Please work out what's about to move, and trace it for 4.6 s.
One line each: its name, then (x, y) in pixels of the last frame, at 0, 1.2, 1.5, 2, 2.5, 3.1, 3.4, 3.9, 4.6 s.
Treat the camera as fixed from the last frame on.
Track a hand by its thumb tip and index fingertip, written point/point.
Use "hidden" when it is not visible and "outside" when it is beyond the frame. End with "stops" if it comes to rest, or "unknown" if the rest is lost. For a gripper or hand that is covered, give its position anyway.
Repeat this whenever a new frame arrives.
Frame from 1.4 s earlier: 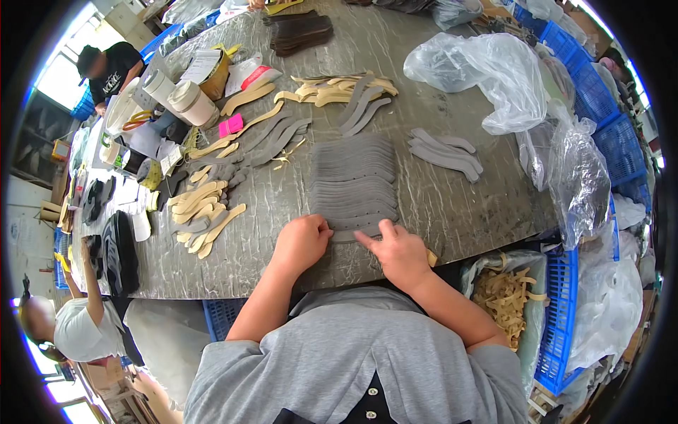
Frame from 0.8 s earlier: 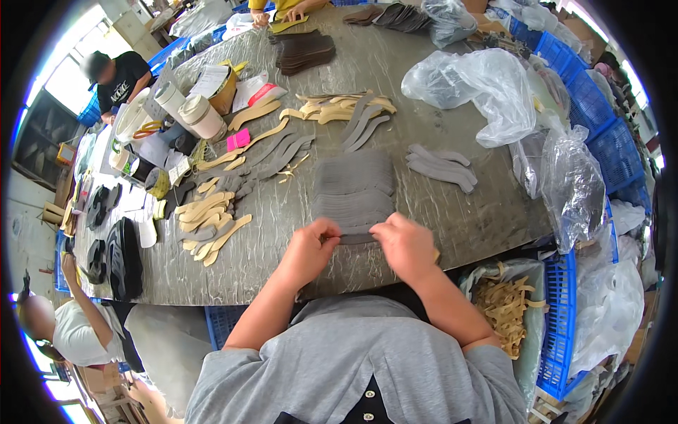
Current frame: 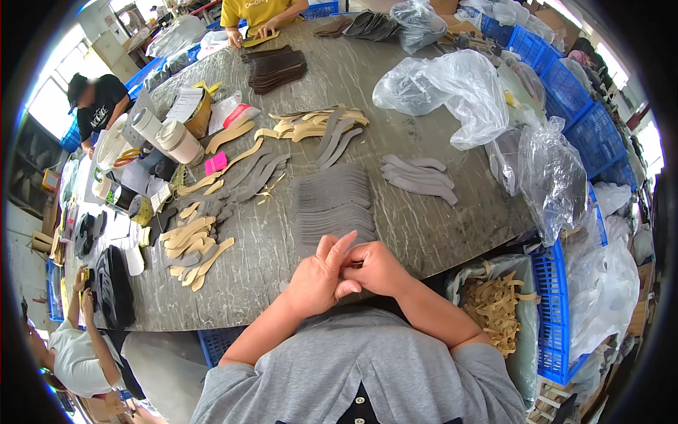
gray curved fabric strip: hidden (332, 268) (345, 303) (331, 271) (339, 257) (338, 250) (337, 249) (321, 252) (421, 195)
bunch of tan backing papers: hidden (360, 291) (359, 291) (433, 261) (388, 250) (382, 242) (417, 262) (396, 264) (383, 275)
left hand: (364, 291)/(350, 231) (342, 274)/(346, 237) (340, 271)/(349, 254) (299, 267)/(297, 263) (305, 258)/(302, 257) (306, 249)/(302, 248) (306, 249)/(302, 247) (309, 253)/(307, 249) (354, 285)/(326, 218)
right hand: (343, 273)/(336, 268) (337, 271)/(338, 274) (348, 258)/(342, 259) (428, 226)/(432, 221) (369, 252)/(374, 249) (368, 244)/(375, 238) (367, 244)/(367, 235) (335, 261)/(328, 245) (337, 255)/(335, 250)

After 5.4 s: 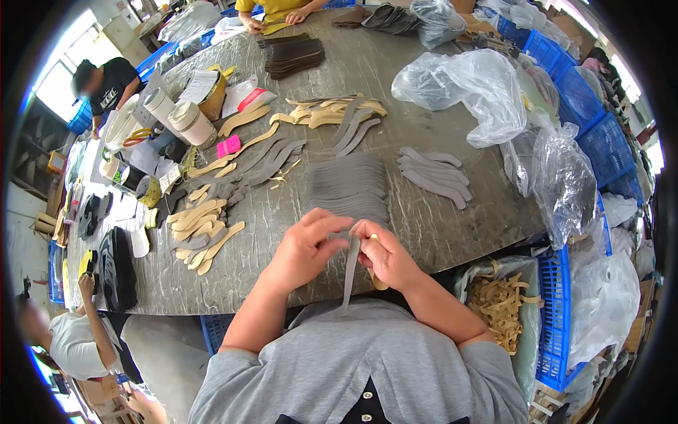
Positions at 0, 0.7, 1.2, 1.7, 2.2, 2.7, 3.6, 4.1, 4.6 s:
gray curved fabric strip: (351, 269) (353, 240) (349, 238) (346, 238) (346, 243) (434, 180) (439, 190) stops
gray curved fabric strip: hidden hidden hidden hidden hidden hidden (348, 252) (344, 268) (359, 244)
bunch of tan backing papers: (378, 280) (415, 275) (400, 270) (427, 264) (417, 261) hidden hidden (370, 280) (435, 263)
left hand: (342, 243)/(346, 228) (308, 240)/(305, 240) (315, 235)/(311, 236) (316, 234)/(312, 233) (331, 244)/(325, 245) (344, 237)/(333, 209) (365, 280)/(354, 212) (344, 237)/(347, 216) (326, 254)/(330, 248)
right hand: (361, 244)/(352, 245) (396, 238)/(402, 232) (386, 238)/(392, 234) (383, 244)/(375, 235) (354, 252)/(350, 230) (410, 192)/(410, 185) (346, 256)/(342, 254) (355, 243)/(351, 243) (455, 226)/(455, 224)

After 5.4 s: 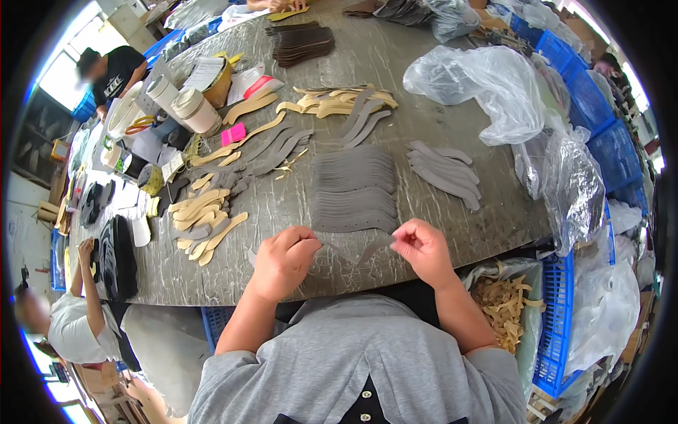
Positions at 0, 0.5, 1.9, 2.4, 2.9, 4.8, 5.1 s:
gray curved fabric strip: (356, 258) (355, 225) (349, 222) (393, 199) (445, 193) stops
left hand: (311, 248)/(316, 245) (318, 225)/(315, 222) (321, 221)/(317, 219) (323, 224)/(321, 206) (358, 286)/(347, 196) (321, 276)/(325, 269) (323, 279)/(326, 272)
right hand: (390, 245)/(395, 230) (391, 224)/(397, 223) (369, 234)/(338, 225) (411, 200)/(406, 196) (345, 250)/(346, 244) (392, 242)/(394, 242) (378, 256)/(375, 252)

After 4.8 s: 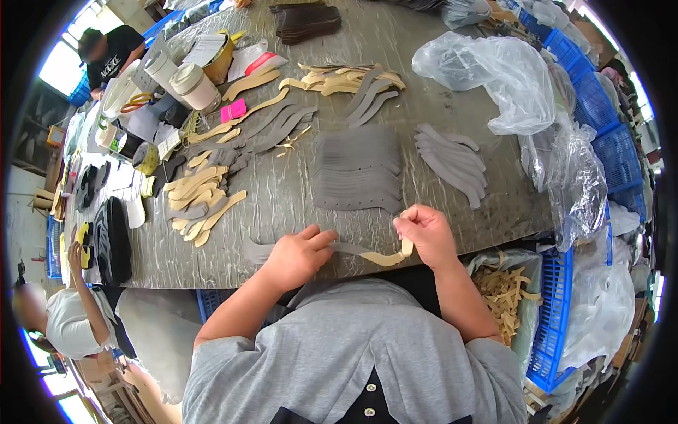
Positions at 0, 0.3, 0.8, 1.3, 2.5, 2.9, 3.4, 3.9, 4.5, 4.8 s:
tan backing paper strip: (390, 258) (378, 251) (392, 251) (406, 250) hidden hidden hidden hidden hidden hidden
right hand: (397, 225)/(399, 226) (382, 239)/(380, 235) (368, 252)/(372, 250) (416, 224)/(417, 226) (400, 259)/(400, 257) (408, 249)/(411, 245) (397, 260)/(401, 258) (426, 245)/(431, 247) (423, 252)/(425, 251) (470, 259)/(476, 250)

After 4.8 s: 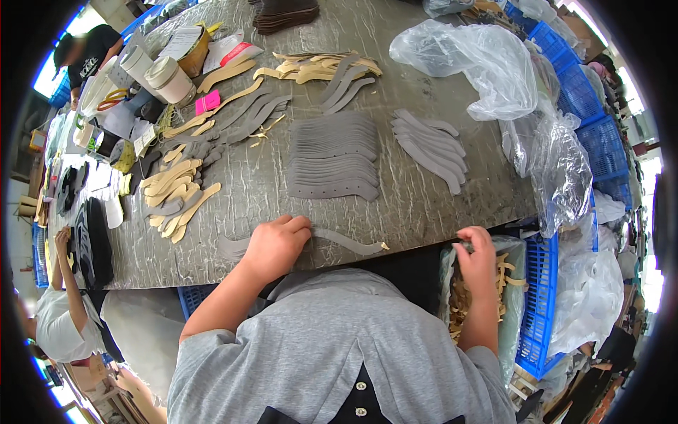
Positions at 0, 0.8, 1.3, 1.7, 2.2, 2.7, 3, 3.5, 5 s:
gray curved fabric strip: (341, 240) (342, 236) (349, 234) (345, 235) (347, 232) (333, 217) (330, 196) (327, 188) (332, 181)
left hand: (299, 241)/(304, 238) (301, 240)/(305, 236) (299, 236)/(304, 234) (300, 238)/(306, 234) (301, 234)/(305, 232) (292, 219)/(293, 215) (293, 196)/(293, 192) (295, 191)/(293, 188) (302, 187)/(303, 180)
right hand: (452, 246)/(458, 236) (416, 244)/(418, 241) (440, 249)/(447, 240) (385, 240)/(389, 233) (450, 211)/(454, 207) (369, 238)/(377, 221) (372, 197)/(378, 194) (368, 188)/(381, 171) (371, 182)/(370, 174)

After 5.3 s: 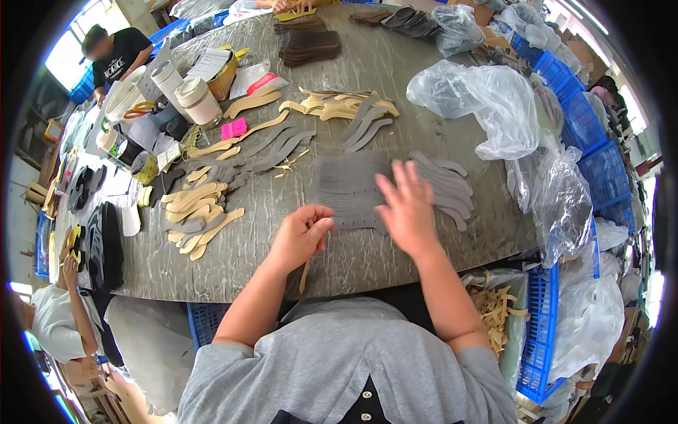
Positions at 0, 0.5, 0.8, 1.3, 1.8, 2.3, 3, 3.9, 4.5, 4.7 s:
gray curved fabric strip: hidden (327, 225) (330, 237) (335, 258) (340, 279) (357, 237) (353, 248) (350, 246) (339, 244) (336, 245)
tan backing paper strip: hidden hidden hidden hidden hidden (406, 233) (412, 249) (401, 256) (395, 261) (405, 260)
left hand: (328, 218)/(331, 214) (307, 243)/(331, 197) (369, 291)/(351, 200) (367, 296)/(354, 209) (342, 237)/(351, 216) (321, 248)/(323, 244) (311, 244)/(309, 241) (315, 243)/(313, 240) stops
right hand: (381, 209)/(384, 180) (338, 253)/(338, 229) (345, 254)/(348, 251) (345, 259)/(345, 259) (362, 243)/(356, 243) (429, 217)/(429, 218) (388, 253)/(393, 247) (388, 247)/(385, 239) (349, 259)/(326, 243) (350, 252)/(343, 237)

